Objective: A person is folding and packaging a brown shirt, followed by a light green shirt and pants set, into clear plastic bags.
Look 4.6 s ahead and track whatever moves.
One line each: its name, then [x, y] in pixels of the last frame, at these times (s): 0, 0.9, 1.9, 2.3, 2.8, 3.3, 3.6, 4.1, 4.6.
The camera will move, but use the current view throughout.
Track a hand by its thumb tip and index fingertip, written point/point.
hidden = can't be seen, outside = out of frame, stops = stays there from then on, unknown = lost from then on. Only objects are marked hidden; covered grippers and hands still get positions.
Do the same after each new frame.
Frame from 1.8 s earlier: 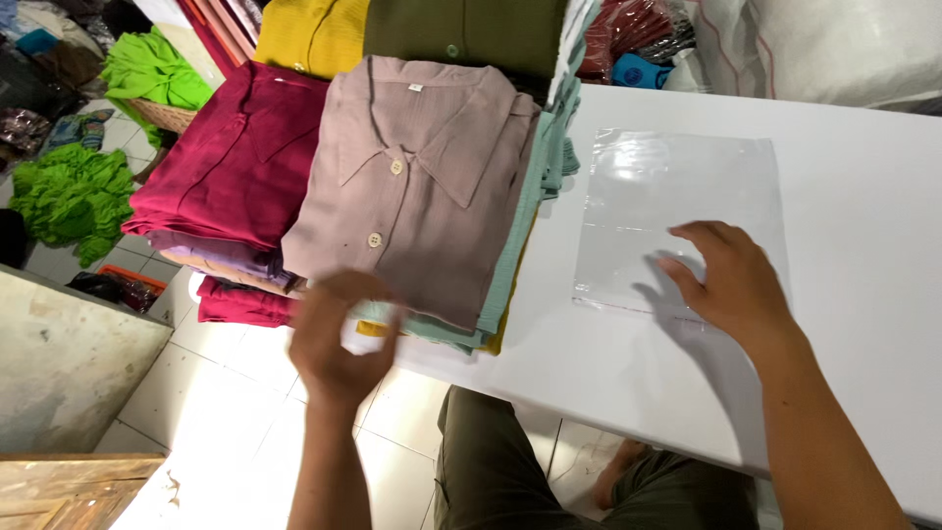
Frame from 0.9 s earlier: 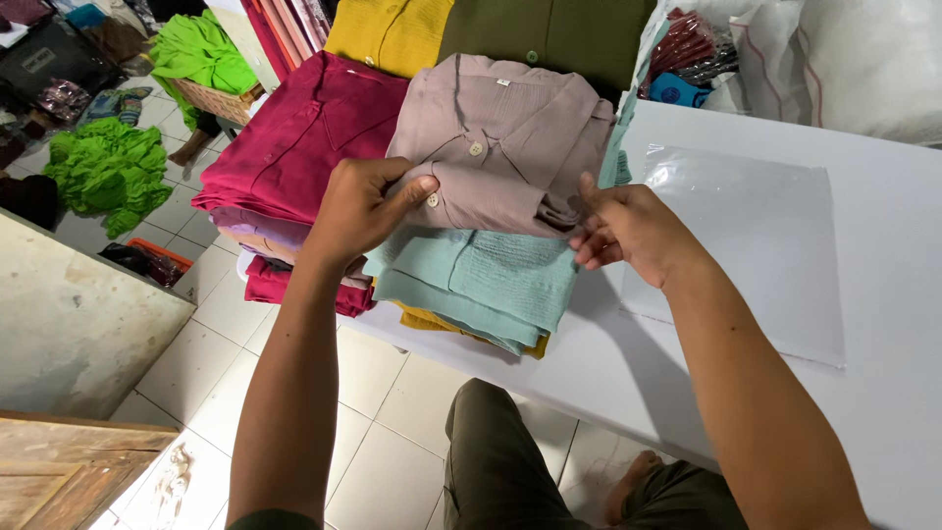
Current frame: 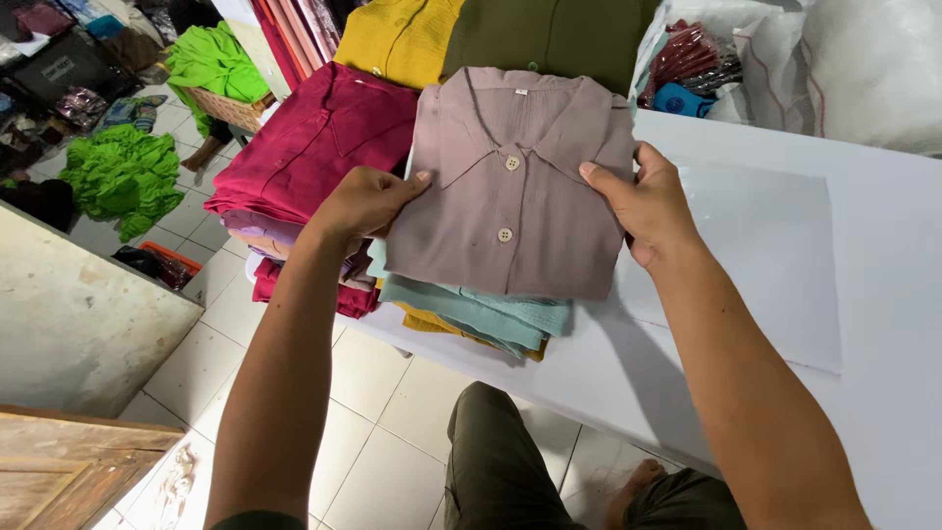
brown collared shirt: [512, 184] [758, 223] [835, 340] [838, 331] [780, 332] [788, 324] [793, 307] [770, 270] [751, 243]
clear plastic bag: [739, 265] [739, 265] [724, 233] [726, 222] [735, 222] [751, 206] [754, 197] [747, 210] [748, 208]
left hand: [428, 179]/[420, 205] [741, 228]/[734, 243] [670, 330]/[670, 326] [681, 296]/[689, 299] [666, 294]/[693, 249] [668, 293]/[707, 247] [683, 275]/[720, 243] [699, 283]/[747, 268] [711, 292]/[764, 278]
right hand: [581, 165]/[596, 154] [722, 281]/[741, 234] [863, 377]/[846, 324] [871, 370]/[858, 317] [816, 374]/[785, 324] [823, 335]/[800, 299] [802, 330]/[786, 284] [771, 285]/[768, 252] [746, 271]/[765, 222]

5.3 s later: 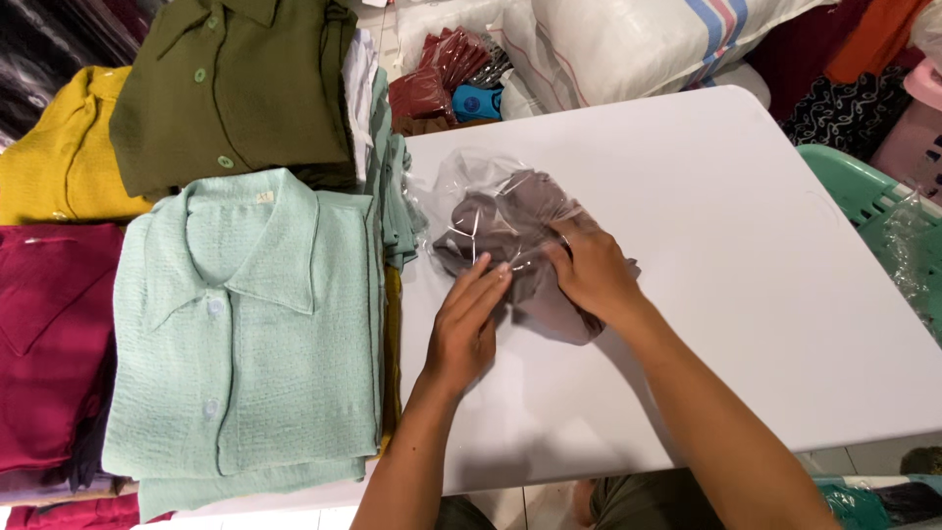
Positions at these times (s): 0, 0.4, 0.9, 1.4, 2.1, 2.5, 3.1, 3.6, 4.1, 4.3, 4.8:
brown collared shirt: [530, 253] [528, 277] [519, 269] [560, 282] [543, 271] [530, 268] [533, 263] [518, 237] [533, 222] [542, 227] [548, 235]
clear plastic bag: [496, 221] [498, 224] [493, 216] [556, 233] [515, 212] [518, 214] [522, 221] [521, 208] [536, 207] [545, 206] [549, 212]
left hand: [488, 302]/[512, 276] [489, 308]/[510, 281] [451, 277]/[427, 278] [500, 269]/[487, 252] [482, 280]/[474, 280] [461, 276]/[455, 270] [590, 330]/[587, 283] [574, 282]/[562, 234] [574, 261]/[566, 221] [570, 309]/[571, 266] [482, 268]/[485, 265]
right hand: [550, 242]/[547, 220] [550, 286]/[573, 267] [526, 260]/[533, 210] [548, 310]/[591, 263] [495, 272]/[484, 235] [559, 287]/[548, 255] [612, 249]/[611, 241] [613, 264]/[606, 256] [612, 275]/[605, 264] [632, 273]/[628, 252] [642, 272]/[634, 252]

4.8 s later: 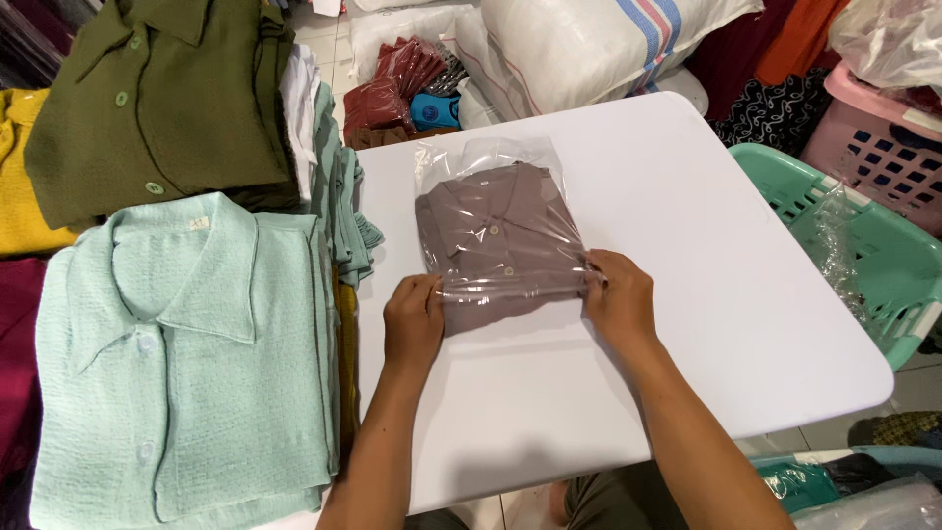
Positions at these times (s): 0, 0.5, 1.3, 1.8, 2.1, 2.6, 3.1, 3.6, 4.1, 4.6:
brown collared shirt: [500, 246] [500, 246] [505, 264] [491, 263] [485, 267] [484, 268] [486, 262] [477, 246] [483, 252] [496, 238]
clear plastic bag: [500, 224] [499, 229] [501, 258] [486, 261] [485, 266] [484, 270] [487, 259] [478, 249] [488, 264] [499, 255]
left hand: [438, 283]/[441, 279] [427, 287]/[433, 282] [432, 334]/[440, 305] [421, 358]/[429, 319] [415, 356]/[424, 319] [535, 377]/[548, 345] [540, 332]/[538, 302] [531, 288]/[528, 255] [521, 335]/[528, 291] [530, 344]/[483, 282]
right hand: [592, 277]/[584, 258] [469, 320]/[464, 284] [475, 336]/[455, 315] [469, 347]/[455, 296] [486, 350]/[508, 262] [551, 347]/[548, 302] [590, 315]/[594, 291] [588, 315]/[584, 316] [600, 318]/[586, 306] [602, 325]/[587, 310]

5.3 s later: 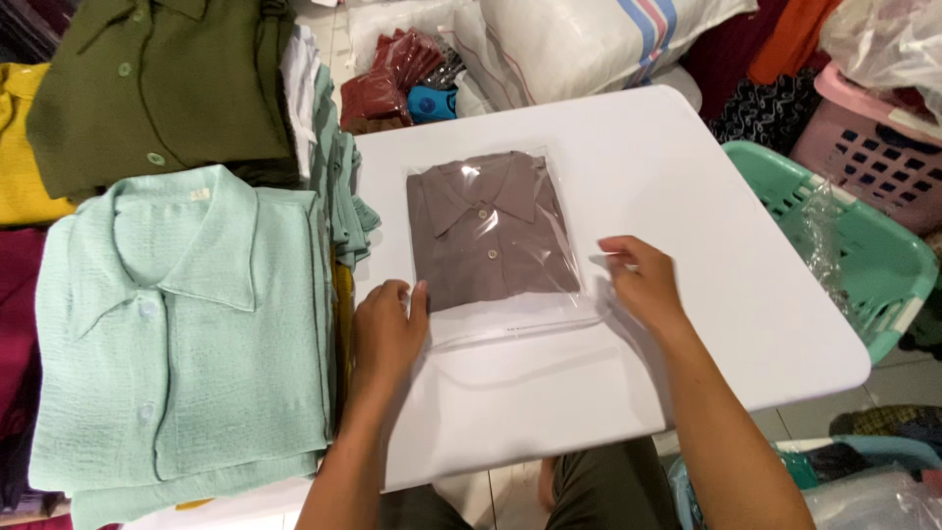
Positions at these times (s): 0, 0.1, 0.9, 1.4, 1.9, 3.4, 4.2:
brown collared shirt: [490, 231] [490, 231] [483, 230] [484, 233] [498, 233] [497, 256] [492, 255]
clear plastic bag: [496, 247] [496, 250] [486, 243] [491, 254] [506, 252] [505, 278] [501, 278]
left hand: [422, 284]/[409, 293] [426, 282]/[407, 280] [441, 310]/[418, 284] [421, 305]/[422, 316] [455, 314]/[452, 311] [434, 288]/[419, 282] [430, 333]/[428, 337]
right hand: [615, 265]/[600, 245] [578, 254]/[579, 238] [558, 289]/[564, 246] [575, 277]/[576, 257] [414, 250]/[435, 239] [560, 239]/[578, 216] [574, 270]/[583, 247]

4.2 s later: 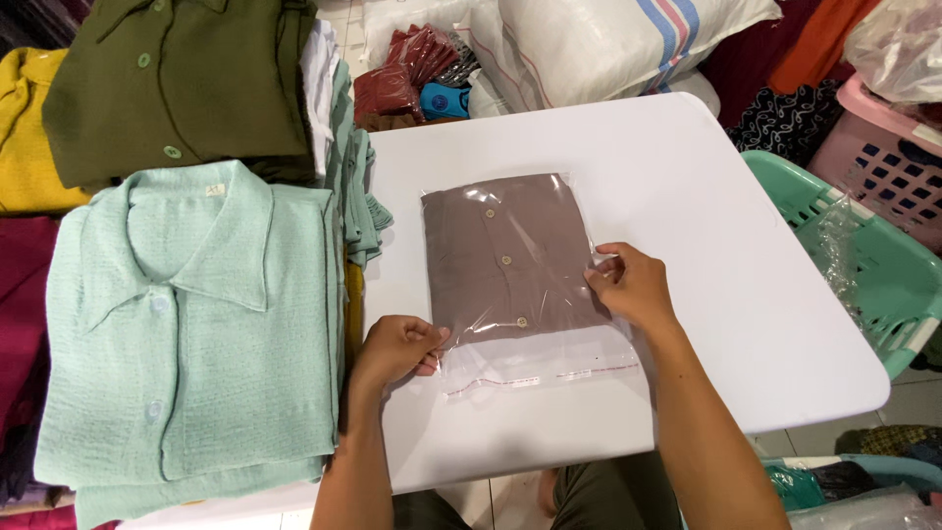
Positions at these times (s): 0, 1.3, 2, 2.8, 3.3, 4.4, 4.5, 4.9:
thin adhesive backing strip: hidden [555, 368] [555, 369] [530, 345] [552, 370] [646, 352] [651, 340] [651, 351]
left hand: [443, 336]/[440, 339] [444, 368]/[447, 366] [439, 363]/[442, 361] [435, 369]/[437, 359] [435, 370]/[437, 360] [431, 370]/[433, 363] stops
right hand: [591, 277]/[601, 253] [447, 381]/[448, 378] [448, 385]/[452, 386] [601, 323]/[608, 328] [572, 374]/[588, 381] [664, 357]/[667, 363] [672, 343]/[675, 350] [656, 349]/[663, 344]

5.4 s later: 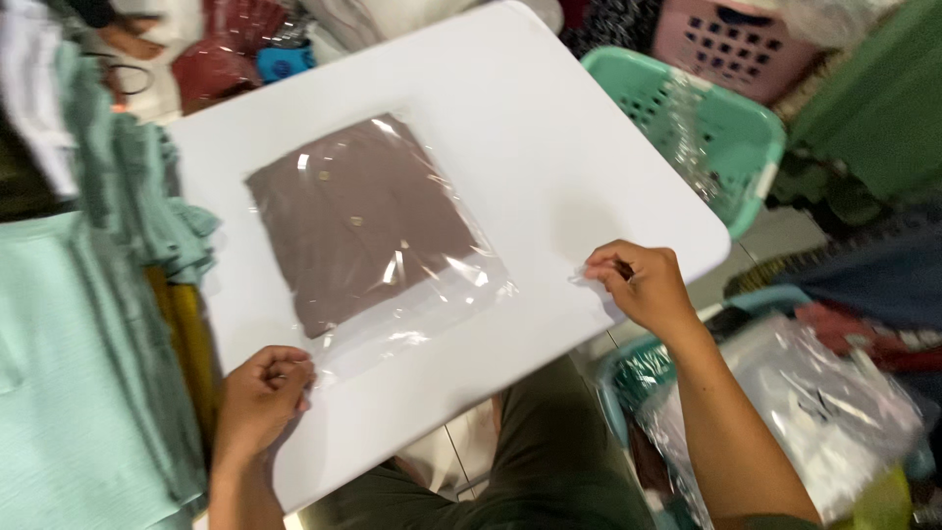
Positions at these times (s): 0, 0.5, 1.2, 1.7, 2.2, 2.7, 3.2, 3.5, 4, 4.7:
brown collared shirt: [362, 221] [362, 221] [362, 221] [362, 221] [362, 221] [362, 221] [371, 248] stops
left hand: [306, 366]/[307, 361] [293, 362]/[296, 357] [283, 361]/[284, 343] [305, 360]/[308, 350] [319, 371]/[324, 366] [326, 380]/[327, 375] [285, 356]/[302, 361] [267, 343]/[284, 346] [276, 331]/[294, 337] [291, 325]/[296, 337]
right hand: [595, 268]/[590, 264] [670, 320]/[672, 350] [614, 354]/[635, 367] [513, 264]/[484, 257] [513, 257]/[499, 259] [497, 276]/[498, 282] [506, 270]/[503, 273] [498, 255]/[495, 257] [492, 248]/[488, 251] [482, 252]/[489, 258]

